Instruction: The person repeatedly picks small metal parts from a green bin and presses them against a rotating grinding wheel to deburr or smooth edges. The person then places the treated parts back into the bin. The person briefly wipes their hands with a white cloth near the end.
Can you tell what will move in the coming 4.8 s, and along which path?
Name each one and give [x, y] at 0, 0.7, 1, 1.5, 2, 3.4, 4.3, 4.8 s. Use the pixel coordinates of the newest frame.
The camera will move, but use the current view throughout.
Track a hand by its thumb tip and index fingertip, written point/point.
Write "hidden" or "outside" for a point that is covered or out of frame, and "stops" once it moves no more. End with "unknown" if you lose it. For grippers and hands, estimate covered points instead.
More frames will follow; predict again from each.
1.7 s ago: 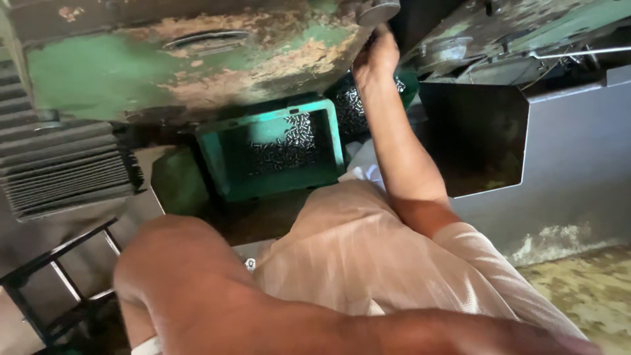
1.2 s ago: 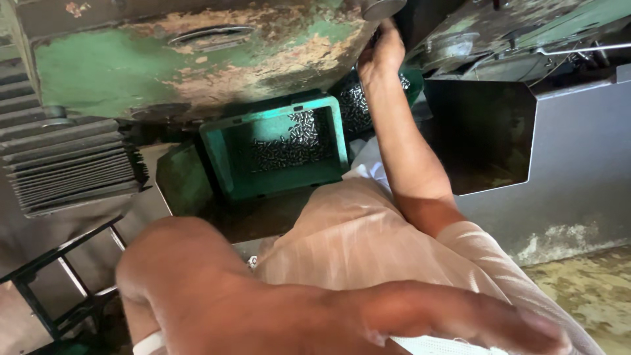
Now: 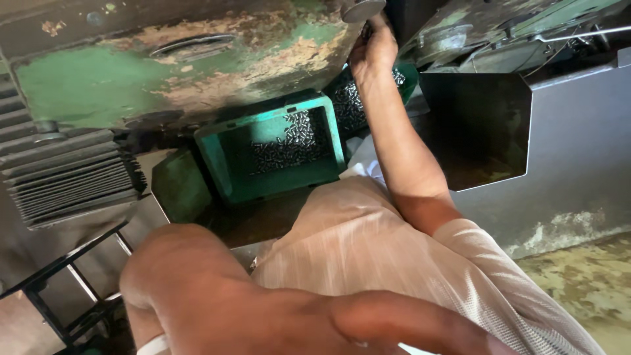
left hand: outside/[407, 273] [312, 142]/[330, 62] [357, 136]/[346, 81] [341, 163]/[342, 102] [340, 162]/[341, 101] [338, 158]/[346, 102] [339, 159]/[347, 102] [333, 168]/[343, 106]
right hand: [370, 8]/[368, 3] [373, 11]/[370, 0] [373, 12]/[371, 1] [374, 14]/[369, 3] [373, 7]/outside [382, 11]/[382, 6] [382, 9]/[377, 0] [389, 14]/[378, 15]

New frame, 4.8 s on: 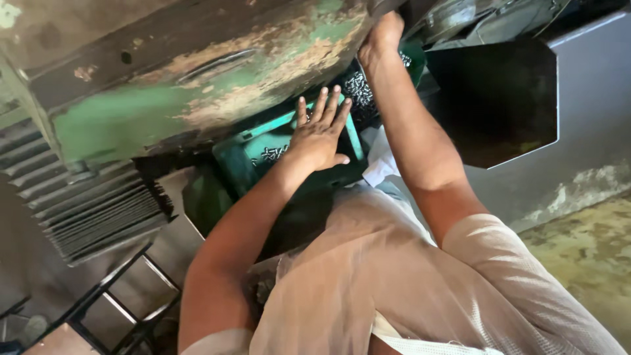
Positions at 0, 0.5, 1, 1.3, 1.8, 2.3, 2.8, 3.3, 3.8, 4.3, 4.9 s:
left hand: [344, 164]/[347, 100] [342, 153]/[334, 99] [325, 153]/[310, 106] [324, 157]/[309, 107] stops
right hand: outside outside outside outside [379, 5]/outside outside outside outside outside outside outside

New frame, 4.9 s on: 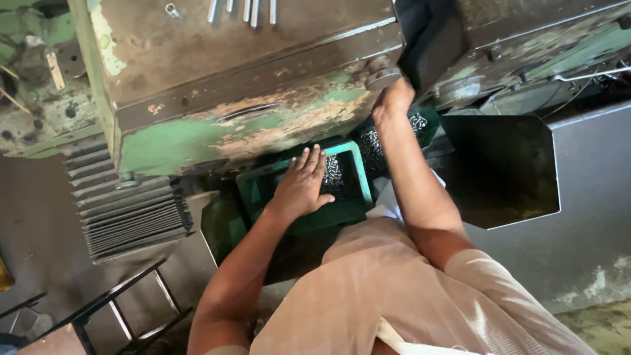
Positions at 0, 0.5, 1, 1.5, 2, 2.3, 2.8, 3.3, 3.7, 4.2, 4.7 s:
handful of small metal pins: hidden [387, 92] [390, 92] [390, 93] hidden hidden hidden hidden hidden [376, 86] [389, 101]
left hand: [332, 201]/[321, 153] [332, 201]/[322, 153] [332, 202]/[322, 153] [333, 201]/[322, 154] [333, 202]/[322, 154] [334, 202]/[323, 154] [335, 202]/[324, 153] [336, 203]/[325, 153] [334, 203]/[324, 154] [362, 179]/[362, 144] outside/[609, 354]
right hand: [390, 66]/[387, 63] [395, 75]/[387, 61] [397, 74]/[392, 63] [397, 76]/[398, 62] [393, 74]/[392, 65] [394, 71]/[392, 64] [395, 69]/[393, 64] [396, 69]/[394, 63] [393, 71]/[390, 64] [387, 74]/[381, 69] [403, 76]/[396, 70]

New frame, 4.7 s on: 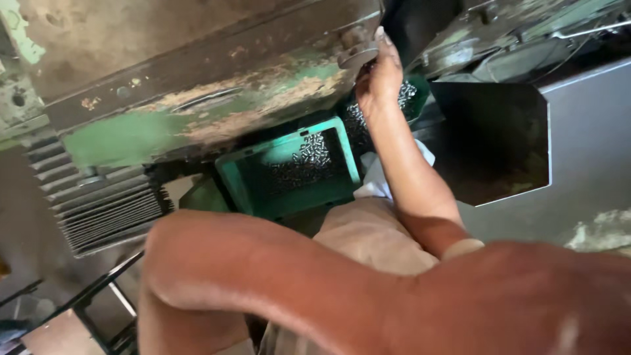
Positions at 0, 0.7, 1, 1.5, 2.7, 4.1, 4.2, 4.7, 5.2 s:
handful of small metal pins: [368, 67] [367, 51] [367, 49] hidden hidden [372, 52] [369, 53] [364, 53] hidden
left hand: outside [368, 172]/[366, 143] [351, 151]/[352, 125] [357, 141]/[346, 123] [347, 123]/[348, 110] [396, 160]/[404, 139] [446, 285]/[469, 265] [453, 310]/[476, 292] [348, 137]/[347, 117]
right hand: [382, 36]/[374, 28] [378, 33]/[376, 23] [375, 31]/[375, 25] [373, 27]/[373, 17] [375, 31]/[373, 24] [376, 36]/[374, 35] [378, 33]/[378, 39] [374, 34]/[371, 35] [375, 28]/[371, 22]

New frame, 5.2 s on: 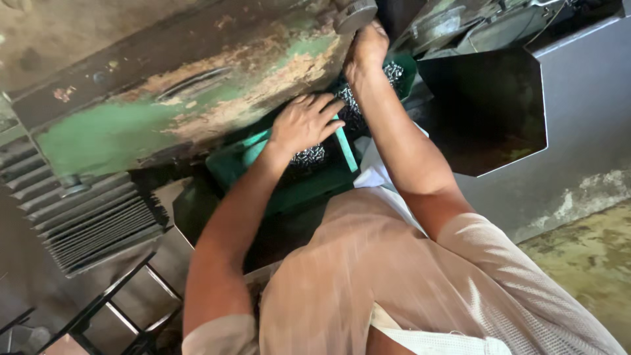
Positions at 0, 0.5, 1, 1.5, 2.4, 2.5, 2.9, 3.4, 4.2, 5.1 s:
left hand: [340, 125]/[338, 105] [340, 119]/[339, 102] [325, 99]/[333, 93] [329, 104]/[333, 96] stops

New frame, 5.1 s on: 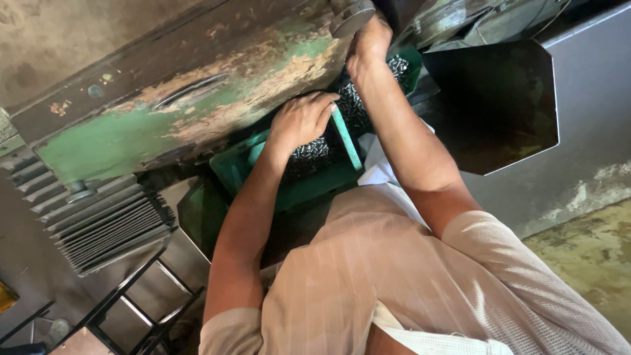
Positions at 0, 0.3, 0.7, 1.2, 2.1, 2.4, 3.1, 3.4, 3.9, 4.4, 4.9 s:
right hand: [363, 5]/[358, 4] [362, 4]/[358, 2] [370, 22]/[365, 19] [364, 38]/[362, 23] [367, 9]/outside [366, 10]/outside [366, 4]/[360, 0] [366, 5]/[361, 1] [366, 3]/[361, 0] [371, 13]/[363, 8] [370, 11]/[365, 11]

